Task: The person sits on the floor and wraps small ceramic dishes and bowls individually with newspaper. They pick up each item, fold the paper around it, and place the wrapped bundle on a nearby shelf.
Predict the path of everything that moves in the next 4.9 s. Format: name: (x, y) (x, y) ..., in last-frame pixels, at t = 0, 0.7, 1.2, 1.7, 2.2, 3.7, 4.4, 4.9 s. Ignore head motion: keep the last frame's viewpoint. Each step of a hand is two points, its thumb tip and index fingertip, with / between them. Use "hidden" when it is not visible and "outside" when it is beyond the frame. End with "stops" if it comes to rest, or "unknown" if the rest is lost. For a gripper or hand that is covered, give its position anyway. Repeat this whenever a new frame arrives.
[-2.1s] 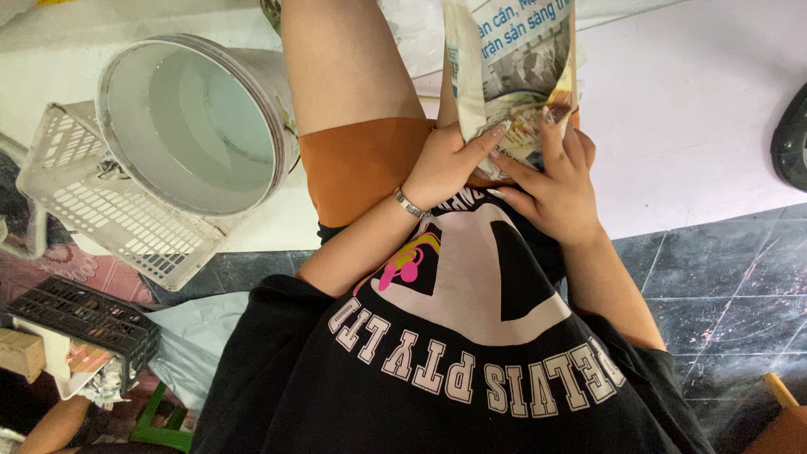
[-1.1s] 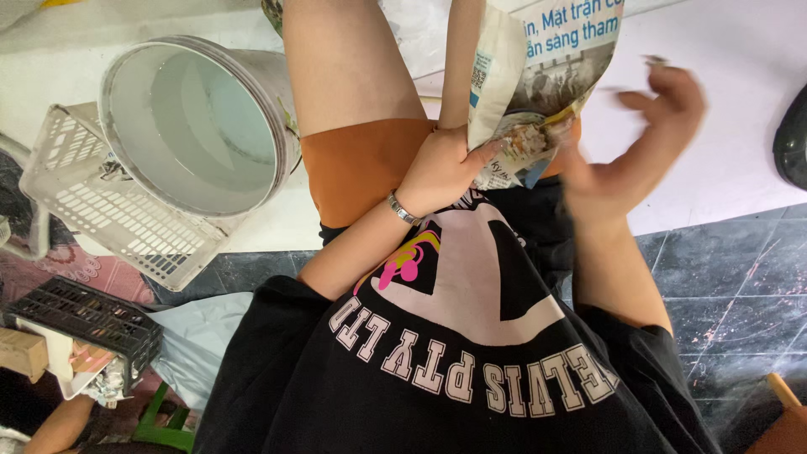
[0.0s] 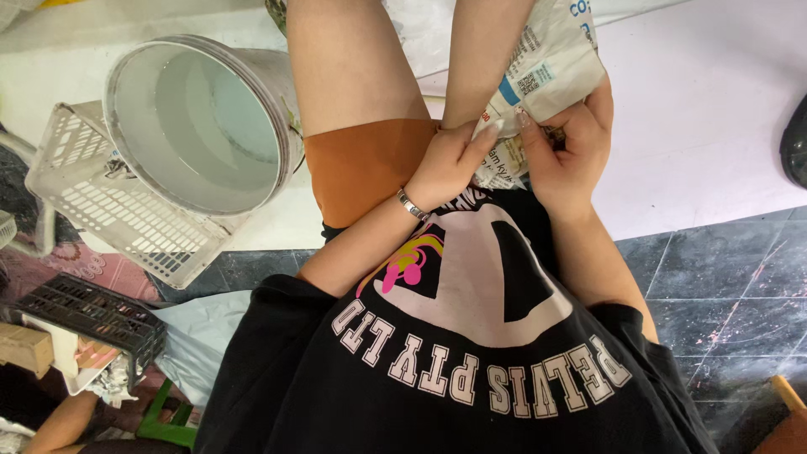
newspaper-wrapped small dish: (536, 101) (540, 116) (526, 109) (532, 108) (530, 107) (510, 124) (516, 150) (504, 163)
left hand: (493, 132)/(493, 134) (499, 146)/(499, 119) (491, 139)/(492, 127) (494, 138)/(496, 128) (496, 138)/(497, 131) (473, 115)/(490, 123) (510, 156)/(503, 124) (503, 164)/(499, 143)
right hand: (523, 113)/(536, 118) (551, 160)/(530, 133) (521, 126)/(529, 121) (508, 151)/(512, 122) (521, 126)/(519, 109) (491, 159)/(501, 116) (579, 145)/(586, 98) (503, 168)/(503, 135)

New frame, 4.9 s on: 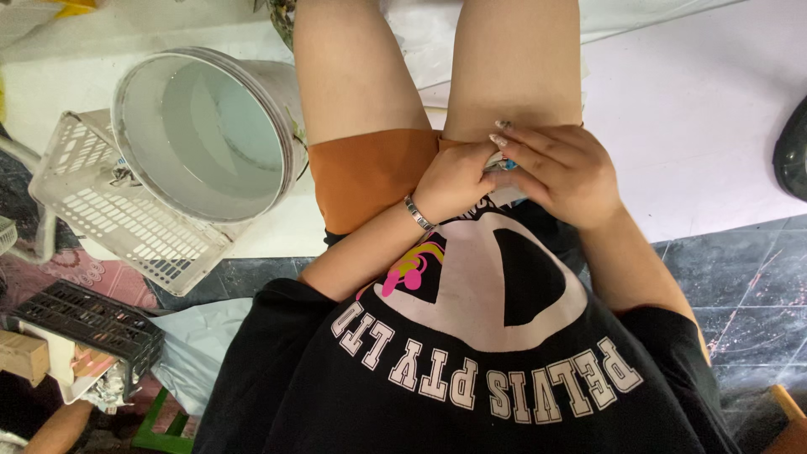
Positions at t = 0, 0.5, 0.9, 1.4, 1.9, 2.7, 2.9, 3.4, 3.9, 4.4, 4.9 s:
newspaper-wrapped small dish: (507, 172) (512, 185) (508, 168) (519, 160) (540, 166) (539, 131) (526, 148) (476, 108) outside hidden hidden
left hand: (506, 174)/(501, 153) (510, 177)/(516, 164) (513, 173)/(517, 127) (500, 150)/(512, 120) (536, 192)/(563, 139) (519, 138)/(537, 110) (518, 128)/(515, 122) (450, 69)/(453, 80) outside outside outside
right hand: (506, 176)/(506, 144) (516, 186)/(516, 147) (504, 169)/(514, 124) (498, 214)/(511, 151) (517, 182)/(537, 153) (515, 132)/(560, 77) (529, 134)/(555, 97) (485, 72)/(501, 84) outside outside outside

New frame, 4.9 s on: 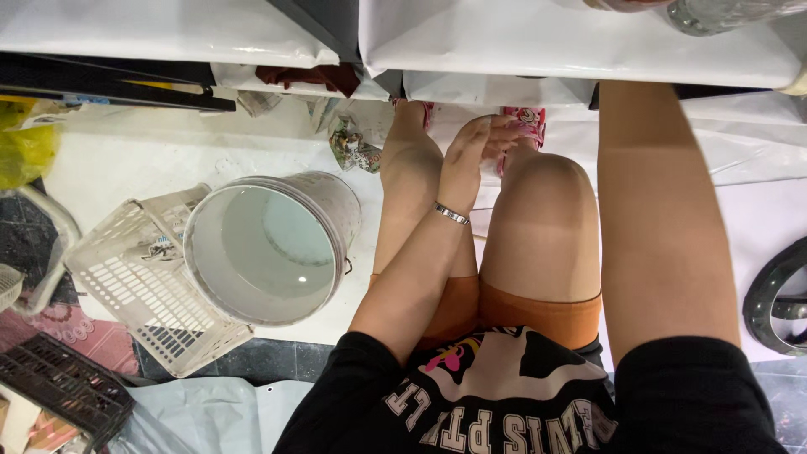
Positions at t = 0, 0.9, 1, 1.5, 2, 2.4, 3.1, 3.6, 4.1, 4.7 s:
small white ceramic bowl: hidden hidden hidden hidden hidden hidden (543, 137) (540, 170) (451, 166) (467, 149)
left hand: (483, 124)/(503, 118) (503, 60)/(503, 47) (499, 66)/(500, 54) (499, 81)/(500, 73) (497, 82)/(498, 73) (496, 79)/(496, 70) (506, 90)/(502, 82) (494, 142)/(476, 94) (438, 162)/(442, 142) (453, 143)/(457, 125)
right hand: (617, 10)/(628, 2) (540, 62)/(572, 44) (544, 58)/(569, 45) (547, 56)/(567, 46) (545, 56)/(562, 50) (573, 37)/(591, 33) (583, 155)/(577, 156) (578, 183)/(575, 182) (650, 145)/(642, 138) (649, 81)/(689, 67)

